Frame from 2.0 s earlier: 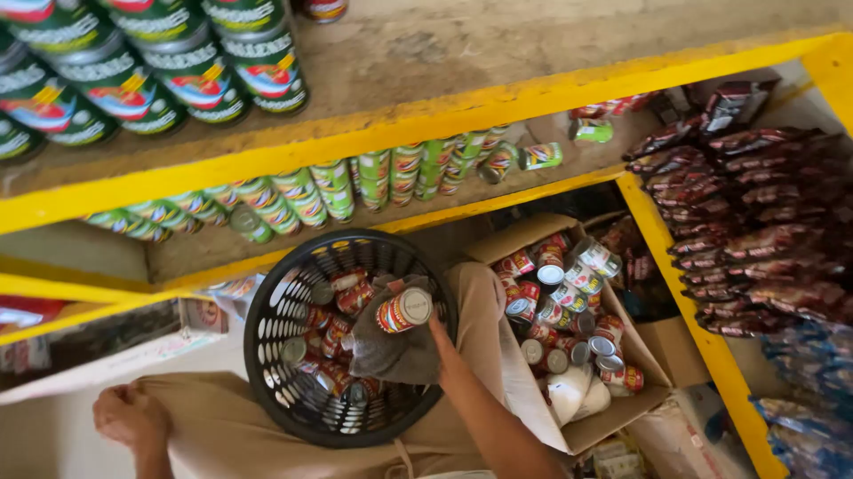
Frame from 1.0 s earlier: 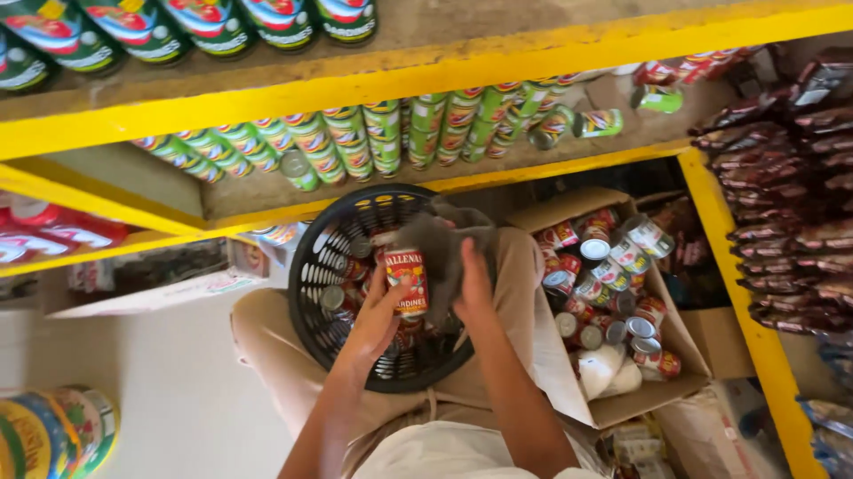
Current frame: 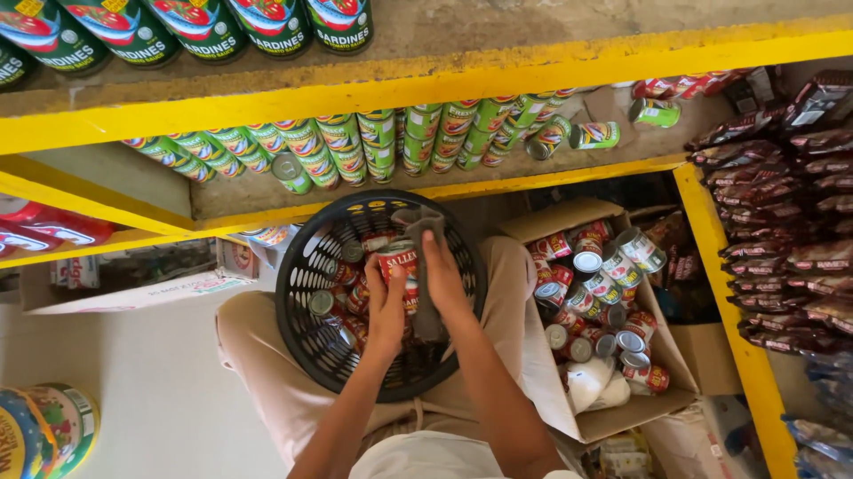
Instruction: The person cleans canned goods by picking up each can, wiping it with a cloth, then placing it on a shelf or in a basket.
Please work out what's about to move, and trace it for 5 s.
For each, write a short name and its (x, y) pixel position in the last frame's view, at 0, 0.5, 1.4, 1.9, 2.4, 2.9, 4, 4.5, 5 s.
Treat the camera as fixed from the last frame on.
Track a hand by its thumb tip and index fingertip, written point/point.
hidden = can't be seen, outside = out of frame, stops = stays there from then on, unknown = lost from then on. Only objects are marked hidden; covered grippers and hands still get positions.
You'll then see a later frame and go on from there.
red sardine can: (400, 279) (404, 275) (394, 279) (402, 303) (400, 297) (406, 296) (404, 307) (396, 306) (397, 314)
grey cloth: (425, 266) (428, 273) (415, 275) (415, 284) (414, 284) (419, 281) (419, 297) (410, 302) (425, 320)
left hand: (394, 267)/(388, 250) (397, 264)/(392, 248) (388, 269)/(382, 257) (380, 276)/(388, 268) (375, 276)/(373, 267) (383, 273)/(378, 274) (389, 283)/(378, 277) (379, 281)/(385, 279) (383, 286)/(390, 281)
right hand: (431, 234)/(424, 226) (435, 236)/(423, 227) (424, 256)/(416, 244) (425, 258)/(402, 241) (418, 259)/(409, 248) (427, 261)/(428, 256) (424, 263)/(402, 256) (413, 277)/(408, 266) (450, 285)/(405, 276)

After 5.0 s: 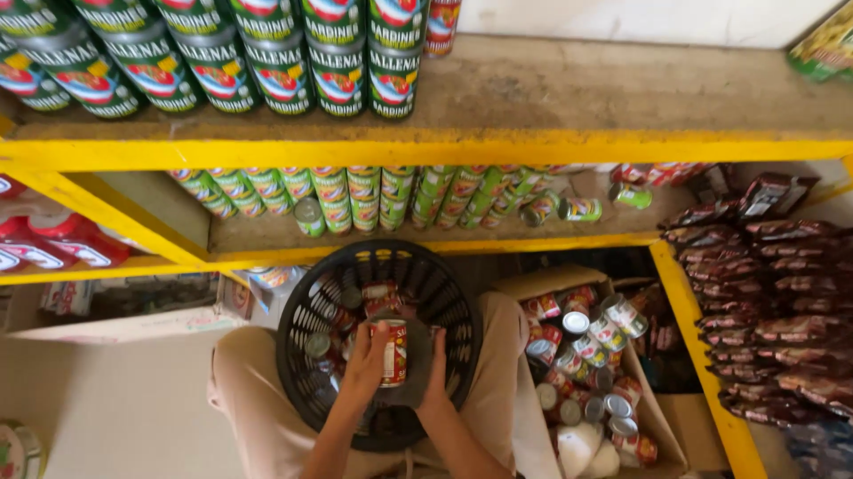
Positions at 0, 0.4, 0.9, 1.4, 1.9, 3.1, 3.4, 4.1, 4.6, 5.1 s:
red sardine can: (391, 354) (381, 354) (382, 342) (380, 338) (374, 336) (379, 339) (378, 337) (382, 348) (397, 347) (383, 329)
grey cloth: (416, 362) (401, 386) (405, 357) (411, 338) (402, 329) (401, 327) (400, 325) (396, 330) (410, 342) (410, 324)
left hand: (380, 325)/(385, 322) (359, 327)/(368, 328) (381, 324)/(375, 320) (379, 320)/(373, 315) (374, 323)/(367, 320) (381, 324)/(372, 316) (378, 327)/(372, 319) (381, 328)/(376, 317) (394, 337)/(373, 324) (388, 329)/(375, 311)
right hand: (442, 329)/(400, 318) (408, 349)/(390, 350) (411, 336)/(395, 336) (408, 345)/(407, 323) (399, 346)/(396, 325) (411, 335)/(396, 322) (402, 336)/(395, 313) (412, 326)/(398, 313) (430, 315)/(403, 314) (407, 335)/(403, 308)

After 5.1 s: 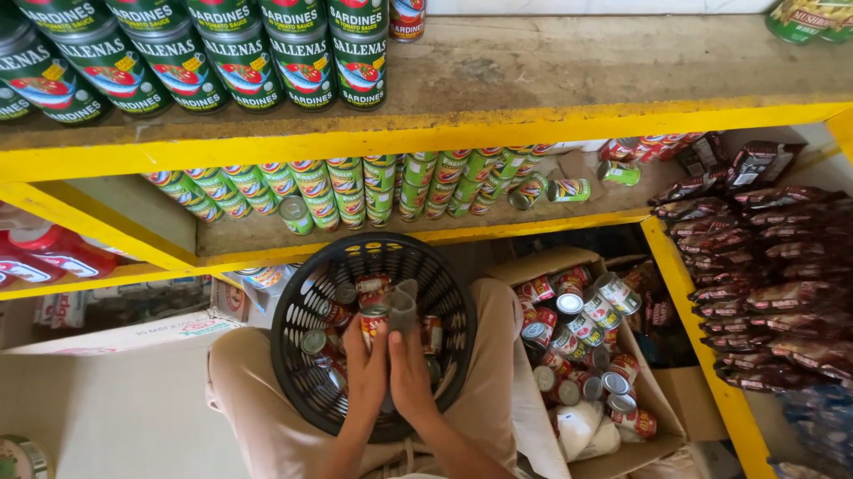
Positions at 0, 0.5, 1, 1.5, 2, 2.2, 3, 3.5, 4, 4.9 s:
red sardine can: (377, 329) (378, 333) (393, 346) (401, 341) (374, 331) (385, 344) (394, 344) (373, 330) (383, 334) (375, 339)
grey cloth: (403, 322) (404, 318) (413, 337) (421, 341) (401, 320) (409, 319) (413, 352) (398, 337) (408, 351) (392, 325)
left hand: (381, 328)/(368, 310) (378, 332)/(368, 319) (390, 339)/(387, 322) (391, 343)/(369, 316) (376, 328)/(376, 315) (380, 331)/(366, 322) (395, 344)/(368, 321) (386, 323)/(365, 311) (399, 337)/(368, 311) (373, 329)/(372, 316)
right hand: (400, 333)/(395, 307) (414, 330)/(403, 314) (432, 319)/(406, 309) (443, 321)/(417, 313) (412, 334)/(407, 311) (421, 318)/(406, 308) (422, 317)/(396, 320) (410, 327)/(401, 314) (421, 318)/(397, 317) (403, 314)/(391, 300)

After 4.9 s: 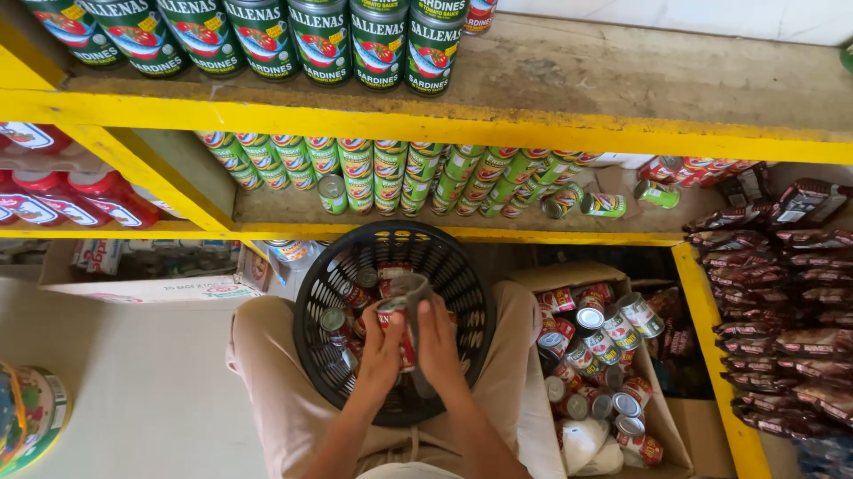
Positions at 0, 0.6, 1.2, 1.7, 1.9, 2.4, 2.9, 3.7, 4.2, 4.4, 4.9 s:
red sardine can: (395, 325) (385, 331) (404, 326) (391, 323) (400, 334) (403, 339) (423, 326) (400, 320) (411, 324) (417, 331) (418, 327)
grey cloth: (414, 313) (402, 318) (425, 322) (414, 308) (419, 318) (419, 312) (436, 298) (425, 302) (429, 317) (431, 326) (437, 324)
left hand: (394, 314)/(394, 302) (383, 324)/(394, 314) (399, 316)/(397, 308) (387, 318)/(388, 309) (385, 317)/(392, 320) (391, 316)/(397, 312) (440, 339)/(403, 307) (396, 315)/(391, 297) (408, 316)/(397, 294) (419, 324)/(406, 301) (413, 324)/(397, 302)
right hand: (427, 303)/(415, 288) (401, 331)/(404, 300) (434, 305)/(417, 293) (418, 312)/(413, 294) (425, 304)/(417, 292) (434, 302)/(417, 298) (461, 303)/(437, 305) (428, 311)/(419, 291) (446, 305)/(422, 291) (450, 303)/(430, 301) (457, 305)/(426, 301)

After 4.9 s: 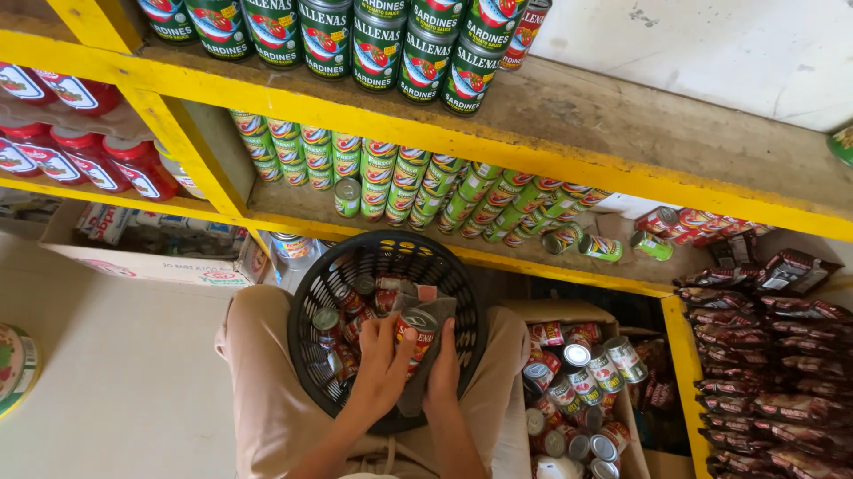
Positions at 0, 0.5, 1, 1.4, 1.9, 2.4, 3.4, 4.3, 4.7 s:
red sardine can: (414, 338) (403, 331) (404, 348) (387, 320) (394, 327) (392, 337) stops
grey cloth: (432, 339) (428, 323) (425, 331) (416, 332) (418, 333) (414, 341) (423, 312) (421, 345) (424, 330)
left hand: (410, 335)/(397, 312) (416, 332)/(393, 307) (410, 333)/(404, 315) (395, 315)/(383, 301) (404, 324)/(389, 303) (398, 328)/(389, 307) (408, 349)/(400, 298) (401, 355)/(405, 303) (401, 355)/(402, 303)
right hand: (453, 323)/(423, 315) (445, 326)/(422, 310) (445, 323)/(422, 314) (416, 338)/(412, 318) (428, 329)/(416, 313) (430, 323)/(415, 307) (406, 328)/(404, 309) (412, 334)/(414, 322) (409, 339)/(407, 325)

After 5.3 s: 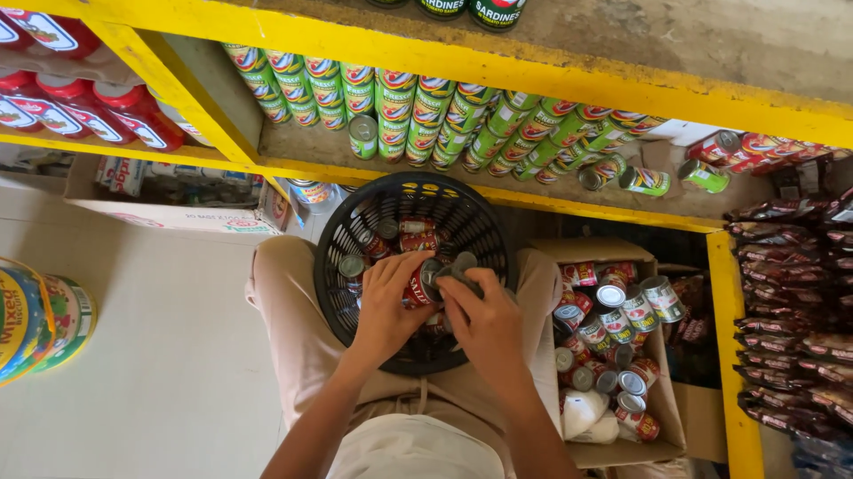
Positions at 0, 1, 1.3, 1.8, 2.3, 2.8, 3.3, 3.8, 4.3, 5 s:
red sardine can: (420, 283) (426, 291) (422, 285) (428, 292) (411, 290) (400, 284) (425, 283) (408, 287) (396, 282) (424, 295)
grey cloth: (460, 279) (457, 279) (457, 295) (461, 302) (470, 281) (456, 280) (449, 270) (435, 277) (422, 278) (451, 285)
left hand: (431, 306)/(429, 252) (434, 312)/(434, 259) (428, 302)/(429, 253) (430, 317)/(440, 262) (427, 291)/(414, 254) (403, 267)/(401, 255) (444, 290)/(417, 258) (415, 276)/(396, 255) (398, 275)/(386, 255) (433, 300)/(402, 265)
right hand: (446, 293)/(443, 279) (446, 278)/(450, 268) (444, 296)/(447, 291) (454, 275)/(456, 270) (525, 272)/(506, 260) (497, 268)/(473, 247) (458, 274)/(436, 265) (446, 273)/(443, 259) (418, 284)/(422, 255) (464, 282)/(433, 272)

